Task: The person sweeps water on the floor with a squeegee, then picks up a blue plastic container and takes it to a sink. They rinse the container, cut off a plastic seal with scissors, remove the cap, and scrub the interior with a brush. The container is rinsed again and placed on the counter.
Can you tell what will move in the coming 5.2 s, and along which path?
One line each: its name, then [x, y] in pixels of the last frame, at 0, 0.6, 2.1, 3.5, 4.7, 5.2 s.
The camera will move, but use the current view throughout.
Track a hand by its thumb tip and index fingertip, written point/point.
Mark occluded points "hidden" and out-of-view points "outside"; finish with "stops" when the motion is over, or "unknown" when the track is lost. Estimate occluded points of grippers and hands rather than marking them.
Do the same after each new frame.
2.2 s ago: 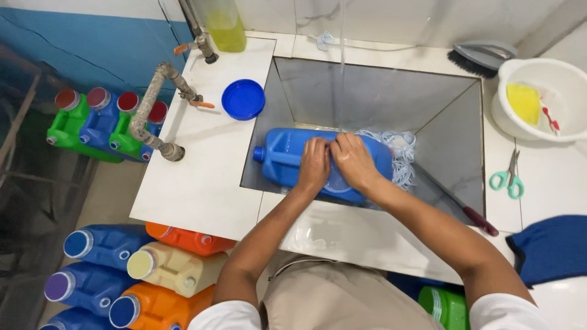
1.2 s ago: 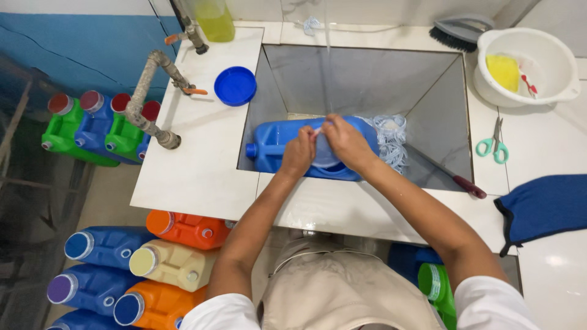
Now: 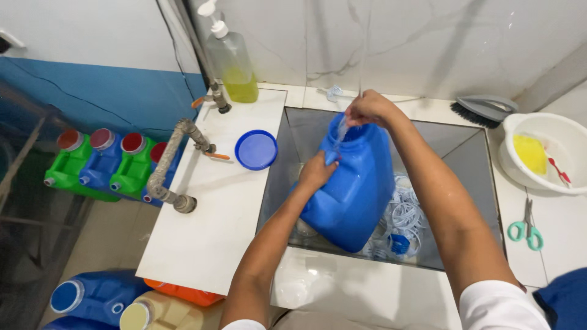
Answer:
large blue plastic container: [349, 188] [350, 187] [274, 82] [379, 175] [364, 180] [356, 193]
left hand: [337, 162]/[325, 158] [343, 147]/[330, 157] [187, 188]/[205, 179] [375, 119]/[364, 95] [363, 154]/[352, 142] [346, 153]/[344, 169]
right hand: [350, 109]/[347, 115] [347, 108]/[343, 114] outside [444, 134]/[463, 114] [342, 112]/[340, 119] [341, 112]/[336, 117]

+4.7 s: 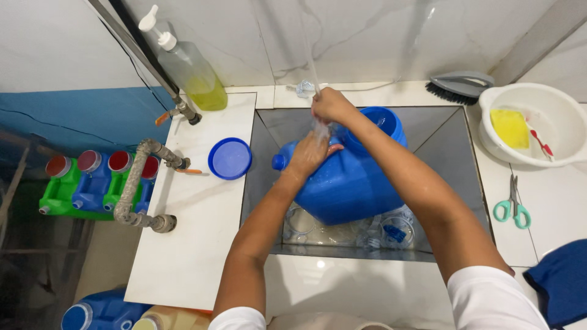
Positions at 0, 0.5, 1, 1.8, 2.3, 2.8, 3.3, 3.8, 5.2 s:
large blue plastic container: [347, 174] [340, 188] [373, 174] [388, 172] [389, 174] [382, 174] [352, 172] [355, 165] [343, 173]
yellow sponge: [510, 128] [510, 128] [505, 121] [416, 152] [417, 154] [412, 145] [514, 124] stops
left hand: [342, 148]/[330, 136] [325, 148]/[326, 164] [380, 147]/[376, 166] [407, 144]/[428, 146] [406, 143]/[428, 149] [398, 135]/[414, 147] [345, 145]/[336, 145] [335, 135]/[333, 125] [332, 149]/[318, 140]
right hand: [316, 107]/[314, 114] [313, 107]/[310, 113] [490, 138]/[485, 112] [401, 151]/[422, 149] [410, 156]/[425, 157] [407, 149]/[420, 144] [363, 109]/[364, 114] [318, 106]/[315, 114] [316, 101]/[311, 108]

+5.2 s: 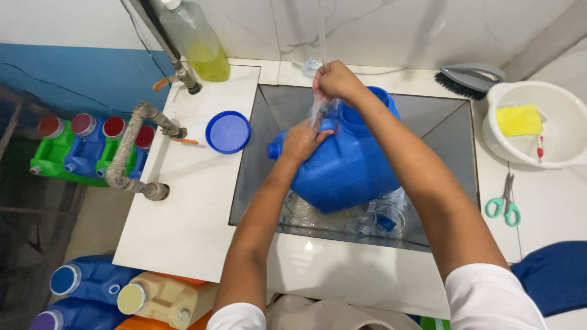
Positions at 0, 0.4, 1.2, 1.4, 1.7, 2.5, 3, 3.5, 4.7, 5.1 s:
large blue plastic container: [341, 158] [336, 157] [335, 160] [334, 165] [335, 161] [327, 187] [295, 172] [302, 179] [333, 181] [326, 169]
long bottle brush with maroon handle: [476, 240] [476, 240] [476, 240] [476, 240] [476, 240] [476, 240] hidden hidden hidden [441, 214]
left hand: [332, 132]/[319, 122] [314, 129]/[306, 139] [312, 133]/[303, 145] [315, 138]/[302, 142] [321, 135]/[306, 121] [306, 186]/[298, 178] [268, 158]/[248, 169] [290, 163]/[267, 178] [321, 164]/[314, 172] [301, 153]/[295, 148]
right hand: [321, 81]/[315, 88] [339, 166]/[331, 155] [359, 126]/[354, 115] [318, 92]/[314, 92] [322, 86]/[318, 91] [400, 134]/[395, 131] [377, 161]/[381, 151] [367, 164]/[371, 159] [396, 180]/[399, 177] [456, 255]/[471, 241]

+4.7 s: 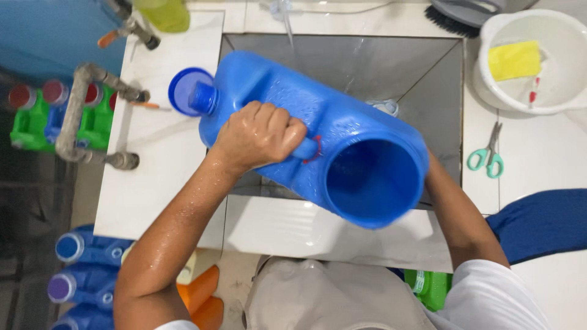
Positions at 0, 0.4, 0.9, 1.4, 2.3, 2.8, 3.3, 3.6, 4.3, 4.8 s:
large blue plastic container: [312, 138] [307, 125] [319, 115] [318, 116] [317, 117] [317, 116] [351, 115] [341, 136] stops
long bottle brush with maroon handle: hidden [433, 165] [421, 122] [486, 220] [499, 148] [544, 122] [476, 160] [410, 197] [552, 186] [567, 194]
left hand: [287, 119]/[279, 129] [278, 108]/[272, 103] [302, 100]/[291, 95] [300, 94]/[289, 90] [301, 89]/[290, 84] [299, 91]/[287, 85] [352, 109]/[350, 97] [334, 141]/[333, 131] [327, 149]/[328, 137] [329, 149]/[329, 137]
right hand: [383, 133]/[387, 129] [439, 205]/[456, 190] [445, 84]/[446, 98] outside outside outside unknown

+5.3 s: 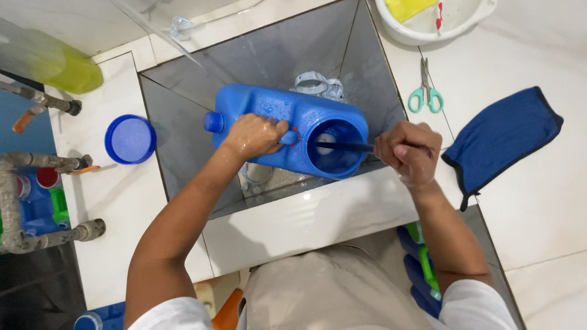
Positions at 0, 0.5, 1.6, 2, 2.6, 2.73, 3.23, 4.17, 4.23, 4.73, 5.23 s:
large blue plastic container: [290, 130] [287, 134] [280, 138] [282, 136] [278, 134] [270, 135] [269, 131] [264, 109] [262, 110] [256, 121] [256, 118]
long bottle brush with maroon handle: [354, 148] [345, 140] [337, 149] [326, 146] [337, 146] [336, 153] [310, 146] [469, 41] [460, 46] hidden hidden
left hand: [281, 140]/[274, 131] [277, 145]/[271, 135] [270, 152]/[263, 141] [270, 145]/[264, 136] [262, 142]/[256, 134] [255, 141]/[249, 134] [254, 137]/[247, 129] [246, 84]/[228, 85] [241, 87]/[225, 89] [226, 94]/[221, 102] [212, 75]/[230, 92]
right hand: [397, 148]/[397, 155] [377, 149]/[379, 152] [370, 166]/[373, 169] [339, 167]/[346, 169] [312, 142]/[329, 156] [307, 133]/[321, 148] [295, 132]/[304, 141] outside/[564, 55] outside/[535, 65] [244, 46]/[240, 47] [238, 97]/[217, 63]

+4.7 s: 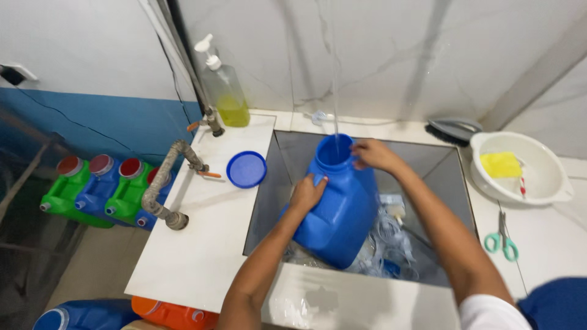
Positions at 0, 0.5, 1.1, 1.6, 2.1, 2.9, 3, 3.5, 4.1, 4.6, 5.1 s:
large blue plastic container: [337, 205] [336, 203] [306, 126] [347, 139] [388, 149] [420, 145] [420, 146] [447, 161] [426, 165] [417, 137] [421, 138]
orange valve lever: [210, 174] [210, 174] [210, 174] hidden hidden [184, 154] [184, 157] [186, 161] [205, 173] [213, 176] [213, 176]
left hand: [326, 176]/[315, 180] [320, 159]/[324, 176] [269, 198]/[286, 198] [193, 162]/[211, 158] [207, 131]/[210, 133] [195, 149]/[179, 141] [194, 152]/[179, 142] [195, 153]/[177, 141] [225, 183]/[210, 163] [269, 133]/[267, 117] [346, 208]/[335, 171]
right hand: [358, 151]/[352, 151] [331, 182]/[328, 153] [303, 62]/[309, 29] [396, 114]/[393, 102] [369, 182]/[363, 174] [379, 188]/[375, 180] [380, 188]/[376, 181] [382, 191]/[378, 185] [389, 192]/[385, 184] [400, 173]/[392, 164] [434, 175]/[426, 165]

